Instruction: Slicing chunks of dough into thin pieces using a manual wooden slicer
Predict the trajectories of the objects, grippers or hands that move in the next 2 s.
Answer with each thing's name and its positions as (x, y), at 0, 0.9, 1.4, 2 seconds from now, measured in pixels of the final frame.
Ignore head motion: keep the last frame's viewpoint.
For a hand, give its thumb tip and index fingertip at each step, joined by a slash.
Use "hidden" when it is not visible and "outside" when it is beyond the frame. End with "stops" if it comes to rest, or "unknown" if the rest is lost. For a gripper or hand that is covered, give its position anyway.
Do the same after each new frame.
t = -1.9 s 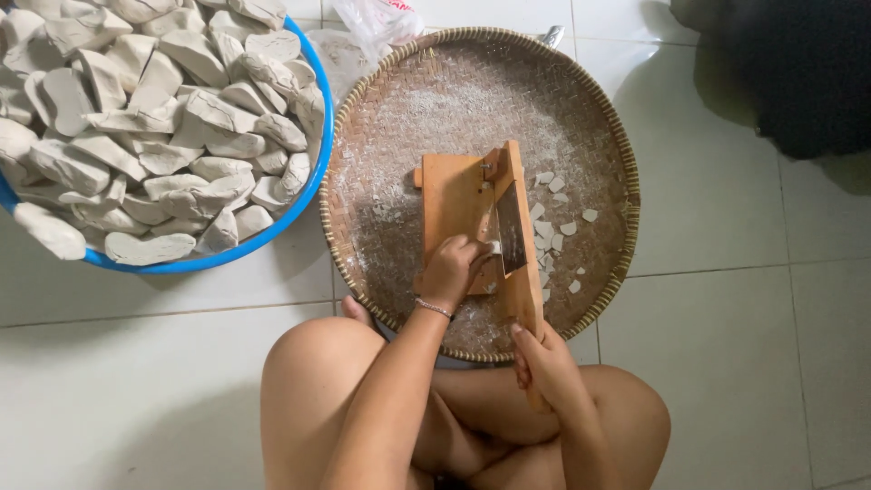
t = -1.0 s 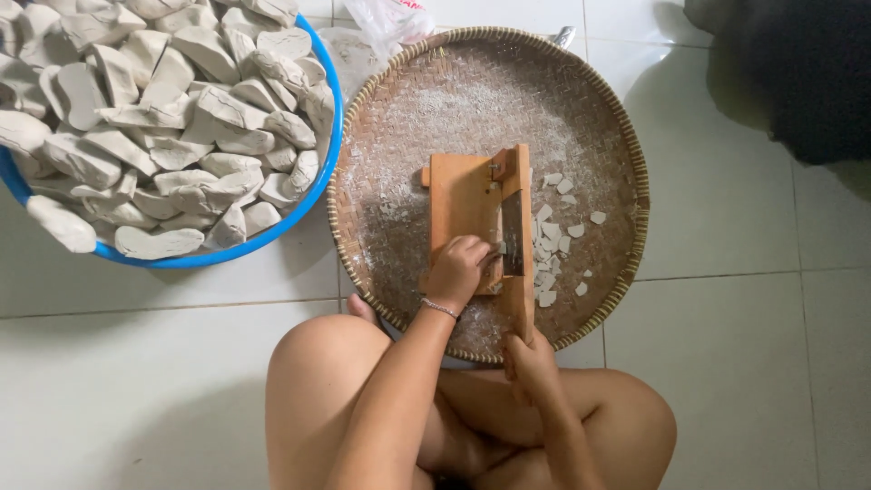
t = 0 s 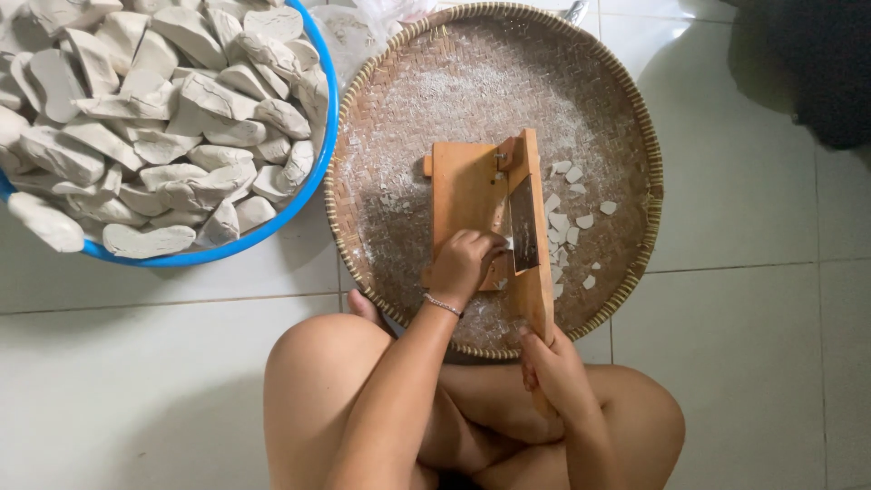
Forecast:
right hand: (524, 331)/(536, 348) (517, 342)/(516, 351) (520, 337)/(525, 347) (512, 334)/(509, 336)

